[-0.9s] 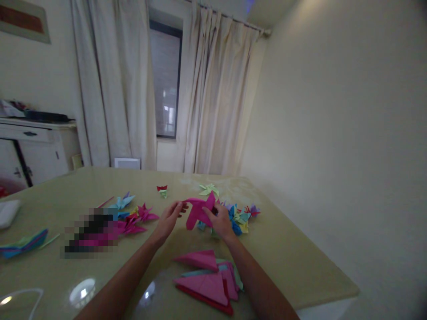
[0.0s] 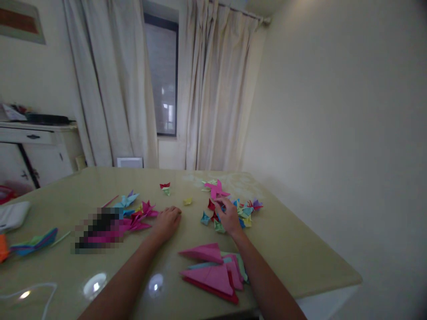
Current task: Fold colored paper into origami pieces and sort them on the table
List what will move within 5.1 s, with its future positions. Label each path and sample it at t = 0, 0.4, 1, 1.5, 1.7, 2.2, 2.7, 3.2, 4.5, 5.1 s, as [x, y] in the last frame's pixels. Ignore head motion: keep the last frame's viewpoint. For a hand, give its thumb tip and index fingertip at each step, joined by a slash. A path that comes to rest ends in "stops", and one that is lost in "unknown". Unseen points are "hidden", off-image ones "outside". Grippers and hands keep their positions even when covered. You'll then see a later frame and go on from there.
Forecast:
small yellow origami piece: [188, 202] [190, 201] [198, 212] [207, 225] stops
small pink paper crane: [148, 211] [148, 211] [148, 211] [148, 211] [148, 211] [160, 213] [163, 214] [164, 214] [169, 204] [198, 213]
left hand: [178, 216]/[181, 215] [188, 208]/[189, 204] [216, 216]/[217, 215] [169, 203]/[168, 197] [153, 206]/[148, 201] [157, 212]/[156, 207] [159, 209]/[160, 210] [160, 209]/[161, 210] [170, 202]/[173, 198] [196, 213]/[197, 203]
right hand: [216, 202]/[213, 201] [230, 194]/[226, 193] [253, 211]/[247, 207] [246, 215]/[242, 212] [246, 215]/[241, 213] [246, 214]/[243, 210] [244, 214]/[243, 210] [244, 214]/[244, 211] [237, 210]/[233, 208] [201, 211]/[197, 211]

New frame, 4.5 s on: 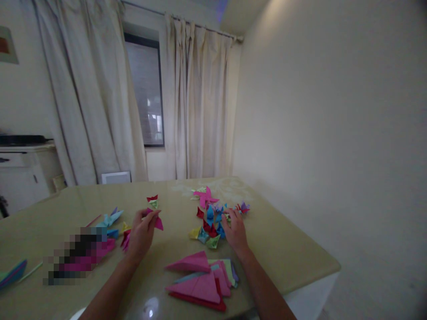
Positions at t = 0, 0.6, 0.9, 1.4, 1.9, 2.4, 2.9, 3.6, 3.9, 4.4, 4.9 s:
small pink paper crane: [153, 218] [182, 223] [197, 208] [198, 206] [194, 201] [192, 211] stops
left hand: [156, 215]/[160, 211] [182, 223]/[183, 213] [163, 219]/[165, 211] [141, 226]/[139, 221] [152, 227]/[157, 220] [153, 229]/[158, 222] [154, 229]/[158, 225] [163, 229]/[171, 224] [182, 231]/[188, 225] [183, 234]/[192, 229] [182, 233]/[192, 227]
right hand: [224, 216]/[221, 214] [187, 221]/[183, 222] [202, 204]/[199, 203] [203, 204]/[200, 205] [199, 201]/[196, 201] [197, 210]/[195, 208] [198, 211]/[196, 210] [203, 205]/[203, 203] [191, 222]/[191, 218] [188, 228]/[185, 228] [187, 226]/[186, 232]

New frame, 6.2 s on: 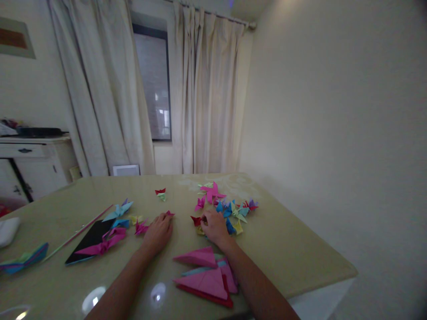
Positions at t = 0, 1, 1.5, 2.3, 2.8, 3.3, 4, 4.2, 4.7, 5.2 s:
small pink origami piece: [169, 214] hidden hidden [194, 224] [202, 216] [204, 222] stops
magenta paper crane: [141, 228] [141, 228] [141, 228] [141, 228] [153, 225] [166, 221] [194, 224] [205, 210] [270, 202] [266, 209]
pale yellow origami piece: [135, 220] [135, 220] [135, 220] [135, 220] [135, 220] [135, 220] [135, 220] [135, 220] [161, 216] [167, 211]
left hand: [170, 223]/[172, 220] [178, 227]/[174, 230] [187, 219]/[184, 227] [183, 217]/[183, 210] [156, 216]/[152, 209] [164, 208]/[160, 202] [188, 224]/[191, 211] [163, 210]/[162, 201] [157, 222]/[155, 216] [167, 216]/[165, 219]
right hand: [203, 222]/[202, 222] [201, 220]/[199, 221] [190, 226]/[191, 222] [197, 219]/[199, 222] [207, 214]/[206, 217] [206, 216]/[205, 219] [193, 223]/[190, 223] [211, 209]/[207, 206] [270, 207]/[269, 203] [262, 207]/[263, 206]

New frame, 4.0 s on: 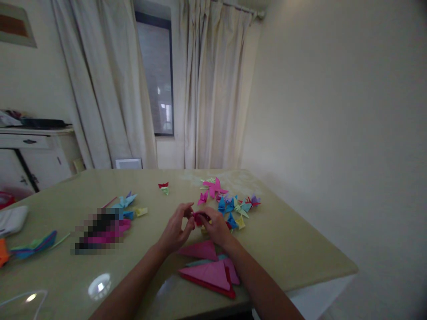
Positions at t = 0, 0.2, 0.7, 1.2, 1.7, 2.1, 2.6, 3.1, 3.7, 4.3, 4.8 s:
magenta paper crane: [197, 217] [208, 203] [272, 198] [268, 205] stops
pale yellow origami piece: [141, 212] [141, 212] [164, 209] [170, 204] [190, 204] [206, 205] [209, 200] [207, 199] [205, 201] [198, 209] [197, 211]
small magenta origami piece: [125, 225] [125, 225] [125, 225] [125, 225] [125, 225] [125, 225] hidden hidden [167, 216] hidden hidden
left hand: [192, 217]/[194, 204] [167, 202]/[166, 194] [160, 214]/[159, 208] [170, 208]/[168, 211] [190, 215]/[192, 210] [169, 208]/[169, 197] [149, 214]/[147, 210] [166, 215]/[174, 207] [169, 214]/[171, 205] [167, 217]/[170, 204] [176, 216]/[187, 196]
right hand: [196, 216]/[193, 216] [214, 203]/[210, 200] [272, 203]/[270, 199] [264, 203]/[265, 202] [189, 206]/[186, 210] [211, 201]/[209, 202] [215, 200]/[213, 197] [214, 204]/[210, 201] [211, 206]/[208, 205] [204, 208]/[200, 207] [198, 211]/[196, 206]

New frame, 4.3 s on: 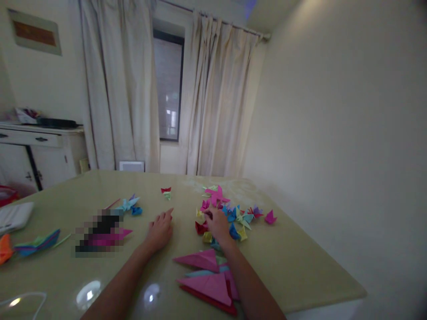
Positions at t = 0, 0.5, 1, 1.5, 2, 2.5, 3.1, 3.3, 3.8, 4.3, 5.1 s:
small magenta origami piece: hidden hidden [204, 220] [202, 223] [207, 217] [205, 216] [208, 214] [209, 213] [208, 213] [209, 214] hidden
small blue origami piece: [137, 211] [137, 211] [137, 211] [137, 211] [138, 210] [153, 211] [171, 212] [180, 211] [182, 211] [182, 214] [197, 225]
left hand: [168, 223]/[172, 210] [178, 223]/[190, 202] [190, 227]/[201, 213] [191, 226]/[201, 214] [155, 215]/[147, 205] [158, 215]/[158, 214] [170, 215]/[174, 206] [177, 215]/[181, 207] [180, 216]/[184, 210] [184, 216]/[184, 214] [196, 228]/[196, 221]
right hand: [206, 216]/[202, 215] [201, 219]/[199, 214] [193, 223]/[195, 222] [191, 227]/[197, 222] [203, 222]/[206, 218] [206, 219]/[210, 218] [209, 216]/[208, 216] [210, 214]/[209, 215] [210, 214]/[207, 215] [214, 212]/[211, 214] [202, 220]/[200, 215]

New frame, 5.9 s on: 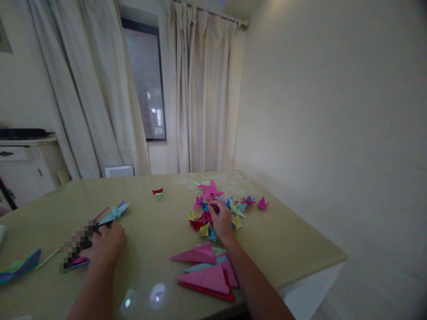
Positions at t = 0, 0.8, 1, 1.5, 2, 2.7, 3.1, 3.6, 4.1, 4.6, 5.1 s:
large pink paper crane: [87, 257] [177, 231] [197, 225] [205, 195] [209, 198] [209, 201] stops
small light green origami piece: [159, 196] [159, 196] [159, 196] [159, 196] [159, 196] [195, 186] [202, 193] [208, 239] [208, 239] [208, 239] hidden
small red origami piece: [157, 191] [157, 191] [157, 191] [157, 191] [157, 191] [157, 191] [162, 192] [167, 194] [199, 181] hidden hidden
light blue paper crane: [115, 212] [115, 212] [115, 212] [115, 212] [115, 212] [115, 212] [115, 212] [115, 212] [115, 212] [116, 212] [198, 218]
left hand: [142, 224]/[145, 210] [185, 223]/[191, 207] [189, 227]/[198, 214] [170, 211]/[171, 198] [164, 200]/[166, 198] [193, 179]/[193, 180] [174, 185]/[169, 182] [171, 193]/[170, 193] [199, 181]/[198, 182] [122, 218]/[118, 214] [196, 224]/[198, 212]
right hand: [209, 205]/[207, 206] [191, 222]/[189, 217] [189, 227]/[185, 222] [210, 194]/[208, 195] [211, 196]/[209, 198] [195, 187]/[190, 178] [205, 185]/[206, 187] [206, 182]/[207, 186] [202, 182]/[199, 182] [218, 207]/[217, 207] [212, 227]/[211, 217]

